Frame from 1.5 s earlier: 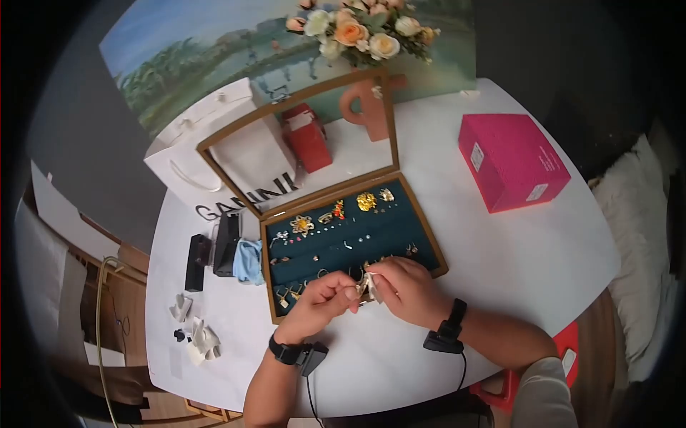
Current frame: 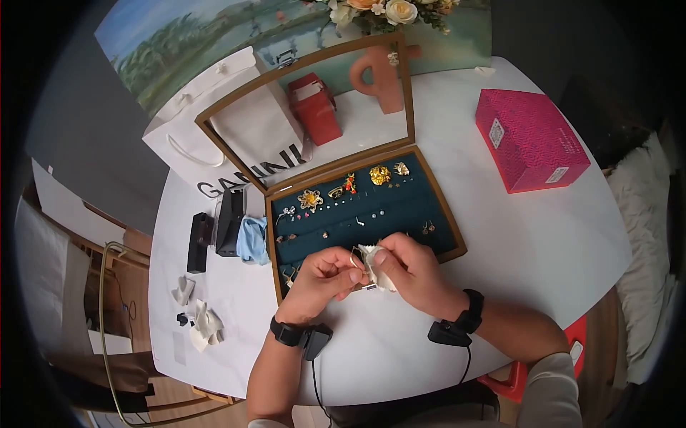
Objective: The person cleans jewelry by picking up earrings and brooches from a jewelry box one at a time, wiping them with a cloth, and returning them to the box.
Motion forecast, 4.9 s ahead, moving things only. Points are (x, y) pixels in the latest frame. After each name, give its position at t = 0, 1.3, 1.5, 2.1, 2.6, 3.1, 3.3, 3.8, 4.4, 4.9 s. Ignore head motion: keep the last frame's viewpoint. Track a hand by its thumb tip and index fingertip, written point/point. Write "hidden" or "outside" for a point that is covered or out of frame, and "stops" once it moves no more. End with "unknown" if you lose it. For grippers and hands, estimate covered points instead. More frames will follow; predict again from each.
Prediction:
white polishing cloth: (377, 266) (380, 269) (386, 261) (389, 248) (382, 268) (378, 269) (381, 269) (387, 263) stops
large gold hoop earring: (358, 259) (391, 249) (403, 235) (374, 266) (366, 265) (360, 271) (367, 263) (367, 264) (368, 266) (361, 264)
left hand: (359, 271)/(359, 272) (373, 277)/(372, 276) (374, 279)/(371, 282) (365, 269)/(363, 279) (361, 261)/(363, 266) (359, 262)/(365, 257) (364, 262)/(372, 255) (377, 280)/(376, 255) (360, 258)/(369, 256) (347, 252)/(353, 260)
right hand: (379, 257)/(380, 256) (387, 251)/(384, 252) (399, 239)/(393, 240) (391, 241)/(387, 250) (378, 265)/(377, 270) (369, 276)/(377, 265) (369, 277)/(377, 266) (376, 265)/(378, 264) (372, 277)/(375, 274) (374, 274)/(374, 263)

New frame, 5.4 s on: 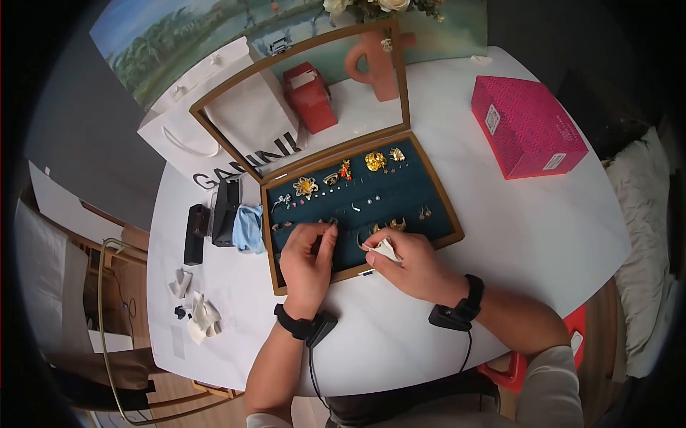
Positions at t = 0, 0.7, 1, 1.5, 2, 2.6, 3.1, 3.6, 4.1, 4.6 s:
white polishing cloth: (385, 250) (385, 252) (393, 244) (405, 226) (397, 232) (394, 234) (394, 236) (388, 230) (379, 242) (380, 243)
large gold hoop earring: (331, 227) (336, 252) hidden hidden hidden hidden hidden hidden hidden hidden
left hand: (333, 233)/(329, 232) (350, 248)/(348, 241) (350, 247)/(345, 240) (366, 246)/(362, 241) (368, 248)/(365, 242) (358, 238)/(354, 237) (355, 236)/(350, 238) (334, 233)/(344, 242) (365, 247)/(370, 253) (358, 240)/(365, 252)
right hand: (371, 259)/(371, 246) (372, 258)/(373, 247) (377, 245)/(377, 238) (398, 229)/(396, 215) (397, 232)/(393, 217) (399, 231)/(389, 220) (400, 235)/(389, 226) (397, 229)/(388, 212) (383, 240)/(380, 231) (379, 238)/(378, 234)

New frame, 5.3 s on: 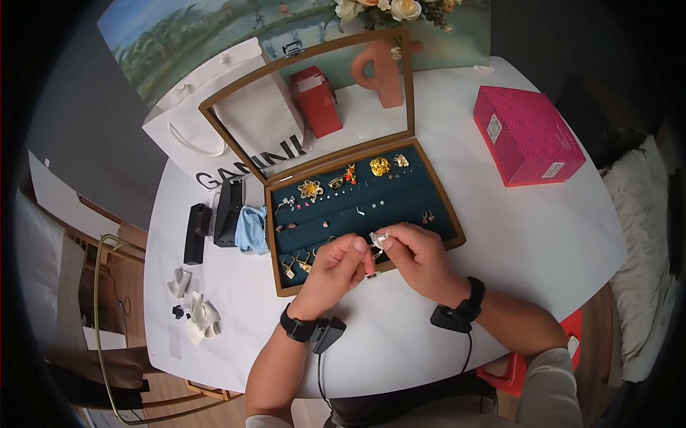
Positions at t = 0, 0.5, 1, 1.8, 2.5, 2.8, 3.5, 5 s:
white polishing cloth: (381, 242) (388, 245) (378, 248) (376, 257) (381, 247) (370, 260) (366, 267) (396, 234)
large gold hoop earring: (375, 250) (382, 255) (369, 254) (369, 251) (369, 248) hidden hidden (371, 199)
left hand: (361, 241)/(370, 264) (374, 248)/(378, 258) (372, 250)/(369, 252) (364, 243)/(374, 240) (354, 235)/(370, 236) (352, 234)/(372, 243) (358, 237)/(378, 243) (357, 190)/(378, 201)
right hand: (387, 241)/(382, 232) (389, 238)/(389, 243) (383, 253)/(380, 247) (382, 260)/(380, 250) (383, 254)/(377, 241) (378, 265)/(372, 249) (376, 268)/(370, 255) (402, 238)/(401, 224)

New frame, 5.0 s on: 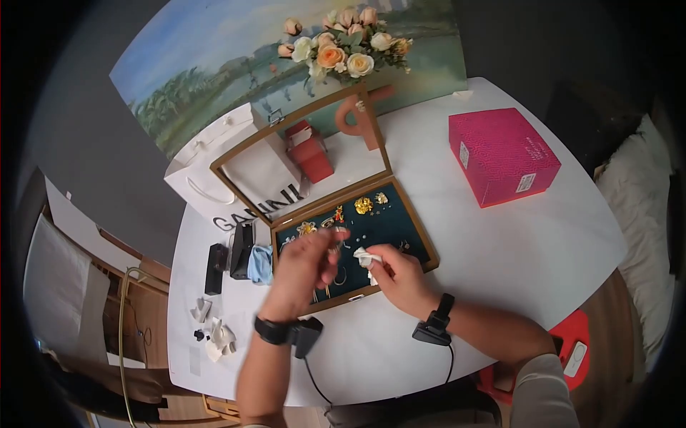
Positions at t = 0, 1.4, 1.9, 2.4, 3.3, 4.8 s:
white polishing cloth: (367, 261) (357, 271) (361, 268) (355, 277) (358, 283) (364, 275)
large gold hoop earring: (339, 235) (347, 273) (352, 274) stops
left hand: (325, 230)/(345, 237) (337, 265)/(351, 263) (337, 264)/(350, 266) (339, 266)/(347, 265) (347, 280)/(350, 282) (337, 275)/(342, 279)
right hand: (371, 265)/(370, 253) (362, 272)/(361, 263) (365, 259)/(364, 258) (357, 277)/(357, 270) (359, 282)/(362, 279) (359, 268)/(363, 274)

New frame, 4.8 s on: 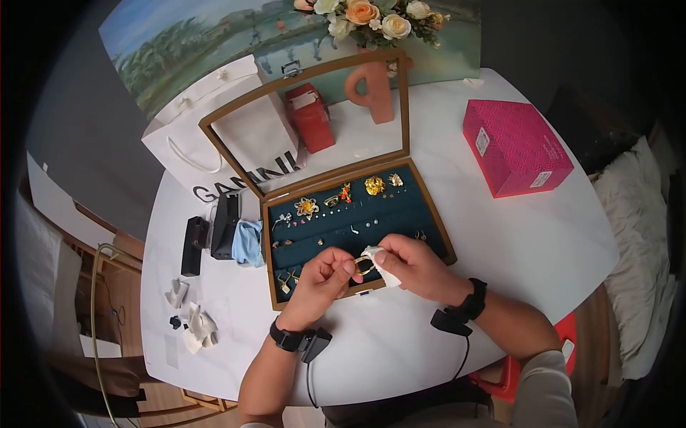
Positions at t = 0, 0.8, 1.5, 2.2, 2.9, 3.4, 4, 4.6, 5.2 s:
white polishing cloth: (382, 263) (369, 274) (374, 266) (375, 264) (375, 283) (373, 274) (376, 289) (376, 298) (377, 297)
large gold hoop earring: (363, 265) (360, 281) (364, 273) (355, 269) (359, 273) (361, 264) (330, 269) hidden hidden
left hand: (350, 261)/(355, 267) (358, 274)/(367, 261) (369, 282)/(362, 246) (357, 272)/(359, 255) (360, 267)/(351, 269) (352, 261)/(358, 269) (335, 252)/(337, 249) (368, 257)/(368, 246) (362, 279)/(364, 267)
right hand: (378, 255)/(379, 261) (369, 272)/(374, 273) (374, 258)/(379, 261) (376, 254)/(381, 256) (368, 284)/(370, 275) (374, 275)/(366, 261) (383, 286)/(386, 284) (387, 298)/(389, 295) (385, 295)/(388, 292)

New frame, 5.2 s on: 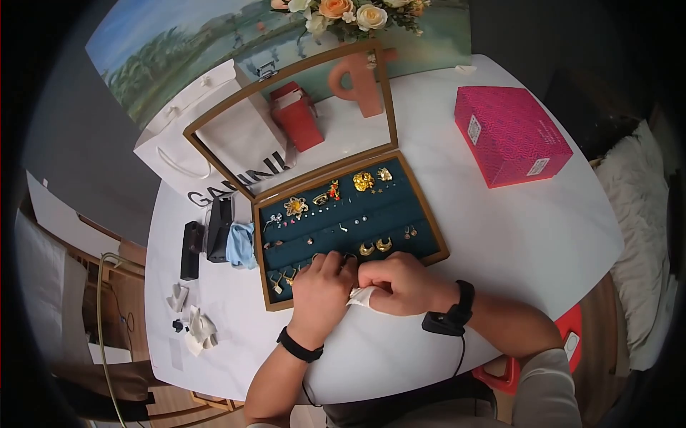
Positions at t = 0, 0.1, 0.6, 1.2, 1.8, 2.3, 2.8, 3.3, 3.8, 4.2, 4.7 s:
white polishing cloth: (363, 296) (373, 288) (385, 265) (385, 257) (384, 255) (383, 254) (390, 247) (376, 239) (365, 262) stops
small gold crescent earring: (367, 250) (367, 250) (367, 250) (367, 250) (367, 250) (367, 250) (370, 250) (342, 231) (355, 252) hidden hidden
left hand: (349, 278)/(351, 266) (350, 281)/(349, 271) (351, 272)/(346, 263) (347, 271)/(346, 260) (348, 266)/(351, 260) (345, 273)/(347, 268) (369, 259)/(365, 251) (335, 235)/(340, 236) (354, 257)/(358, 256) (348, 255)/(354, 259) (351, 260)/(355, 266)
right hand: (372, 294)/(375, 292) (379, 284)/(374, 283) (389, 258)/(382, 262) (390, 250)/(381, 255) (390, 249)/(381, 253) (390, 248)/(380, 252) (394, 239)/(387, 245) (382, 231)/(378, 240) (365, 253)/(369, 258) stops

